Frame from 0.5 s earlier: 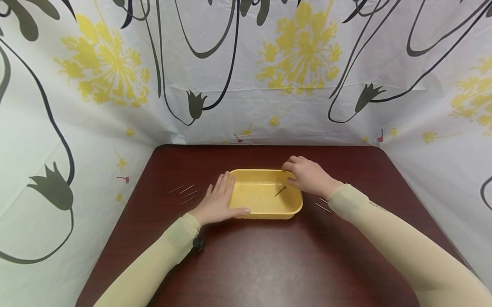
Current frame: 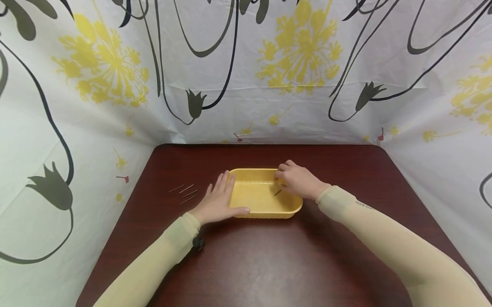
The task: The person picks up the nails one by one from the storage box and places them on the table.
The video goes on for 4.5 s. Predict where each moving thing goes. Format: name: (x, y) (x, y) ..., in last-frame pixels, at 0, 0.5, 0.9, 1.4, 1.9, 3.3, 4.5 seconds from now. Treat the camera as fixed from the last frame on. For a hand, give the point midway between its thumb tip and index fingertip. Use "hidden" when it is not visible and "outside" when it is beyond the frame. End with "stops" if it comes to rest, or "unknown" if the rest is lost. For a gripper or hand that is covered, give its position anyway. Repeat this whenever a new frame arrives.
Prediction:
right hand: (283, 182) (283, 188) (283, 192) (282, 191) (283, 189) (311, 180) (327, 207)

